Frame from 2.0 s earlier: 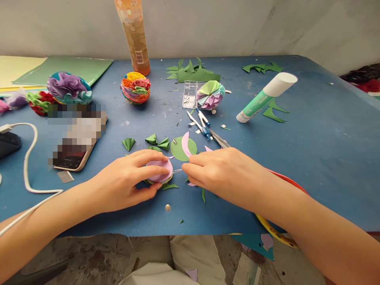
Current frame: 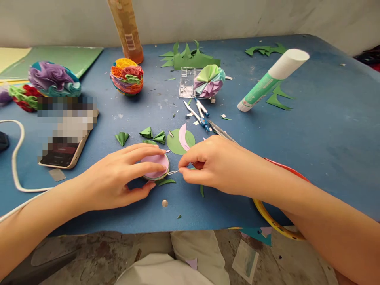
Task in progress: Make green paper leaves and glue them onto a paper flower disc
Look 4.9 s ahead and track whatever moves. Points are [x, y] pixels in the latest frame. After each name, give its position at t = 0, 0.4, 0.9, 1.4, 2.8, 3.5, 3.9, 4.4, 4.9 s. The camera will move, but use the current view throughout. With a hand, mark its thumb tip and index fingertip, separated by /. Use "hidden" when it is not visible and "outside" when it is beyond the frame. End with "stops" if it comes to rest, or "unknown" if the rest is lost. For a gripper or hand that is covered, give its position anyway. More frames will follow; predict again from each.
pink and green layered paper disc: [155, 165] [159, 176] [161, 173] stops
thin metal pin: [174, 172] [170, 187] [168, 189] [170, 190] [167, 193] [165, 195] [165, 195] stops
left hand: [149, 177]/[165, 168] [147, 184]/[159, 175] [153, 180]/[159, 174] [154, 184]/[159, 175] [160, 182]/[158, 179] [159, 177]/[160, 180] [157, 183]/[159, 181] [155, 182]/[159, 184] [160, 183]/[162, 181]
right hand: [186, 168]/[186, 177] [180, 179]/[183, 187] [182, 181]/[190, 193] [184, 187]/[197, 203] [184, 206]/[186, 228] [185, 204]/[189, 227] [186, 202]/[188, 226] [187, 200]/[187, 220] [182, 197]/[187, 218]

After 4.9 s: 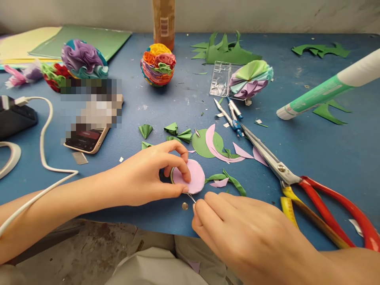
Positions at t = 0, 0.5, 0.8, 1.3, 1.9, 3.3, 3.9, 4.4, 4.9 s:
thin metal pin: [192, 198] [192, 201] [194, 209] [199, 206] hidden hidden hidden hidden hidden
small round translucent cap: hidden hidden hidden hidden hidden [180, 169] [184, 171] [183, 175] [185, 176]
left hand: [187, 187]/[188, 186] [183, 189]/[188, 184] [183, 188]/[188, 185] [193, 189]/[190, 186] [172, 160]/[177, 153] [178, 180]/[189, 162] [181, 180]/[191, 166] [182, 187]/[195, 172] [181, 188]/[194, 173]
right hand: [213, 208]/[216, 233] [215, 217]/[213, 240] [221, 226]/[219, 249] [222, 211]/[229, 238] [228, 139]/[213, 143] [214, 173]/[207, 178] [225, 170]/[207, 169] [224, 173]/[202, 164] [213, 172]/[201, 173]

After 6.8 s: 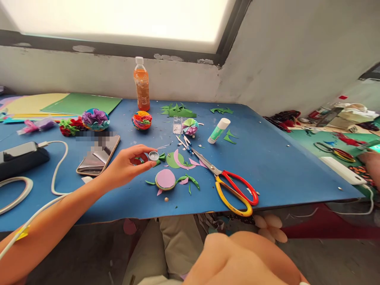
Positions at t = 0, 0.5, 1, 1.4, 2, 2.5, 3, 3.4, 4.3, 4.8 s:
small round translucent cap: [154, 156] [154, 157] [157, 159] [155, 156] [157, 154] [159, 162] [160, 161] [158, 158] [158, 160] [159, 164]
left hand: [156, 163]/[158, 154] [157, 163]/[159, 155] [157, 165]/[162, 154] [155, 162]/[161, 151] [159, 163]/[159, 152] [162, 168]/[163, 158] [162, 168]/[166, 159] [161, 162]/[167, 154] [159, 163]/[166, 156] [159, 166]/[167, 162]

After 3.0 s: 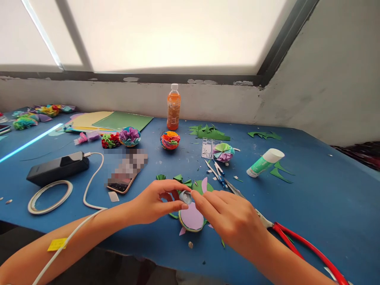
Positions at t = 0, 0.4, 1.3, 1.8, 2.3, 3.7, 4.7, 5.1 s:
small round translucent cap: [186, 197] [184, 193] [184, 196] [185, 200] [185, 199] [172, 193] stops
left hand: [188, 206]/[193, 194] [188, 199]/[194, 187] [185, 200]/[193, 190] [184, 202]/[194, 198] [185, 197]/[197, 197] [171, 196]/[176, 191] [184, 222]/[188, 219] [175, 205]/[171, 189]
right hand: [205, 197]/[194, 194] [209, 195]/[194, 189] [201, 198]/[195, 196] [202, 205]/[195, 199] [202, 212]/[192, 199] [200, 192]/[196, 192] [200, 209]/[195, 215] [197, 203]/[194, 207]

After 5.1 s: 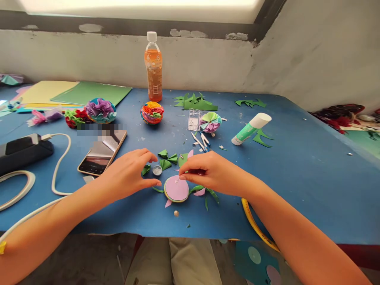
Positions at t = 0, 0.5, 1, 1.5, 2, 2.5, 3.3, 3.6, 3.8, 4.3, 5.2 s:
small round translucent cap: [157, 170] [165, 173] [165, 174] [165, 174] [165, 174] [166, 174] [166, 178] [166, 178] [166, 178] [170, 180] [169, 170]
left hand: [161, 179]/[156, 164] [162, 176]/[169, 169] [163, 176]/[170, 168] [164, 177]/[170, 168] [165, 179]/[170, 169] [166, 181]/[173, 169] [165, 184]/[177, 171] [163, 183]/[176, 169] [164, 183]/[176, 170] [164, 186]/[178, 173] [167, 177]/[174, 164]
right hand: [183, 174]/[180, 179] [174, 170]/[174, 175] [177, 167]/[178, 172] [178, 169]/[178, 174] [181, 166]/[179, 171] [184, 172]/[180, 173] [181, 169]/[179, 173] [183, 169]/[180, 173] [181, 169]/[178, 174] [184, 172]/[183, 178] [192, 172]/[181, 173]

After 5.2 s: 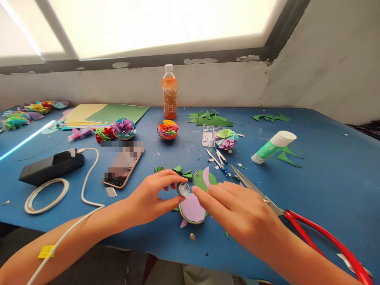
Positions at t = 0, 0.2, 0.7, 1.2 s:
small round translucent cap: [183, 189] [184, 192] [182, 183] [184, 179]
left hand: [181, 196]/[189, 183] [183, 199]/[190, 184] [182, 191]/[186, 175] [184, 188]/[187, 172]
right hand: [208, 194]/[196, 193] [206, 194]/[192, 190] [204, 194]/[188, 189] [201, 184]/[190, 186]

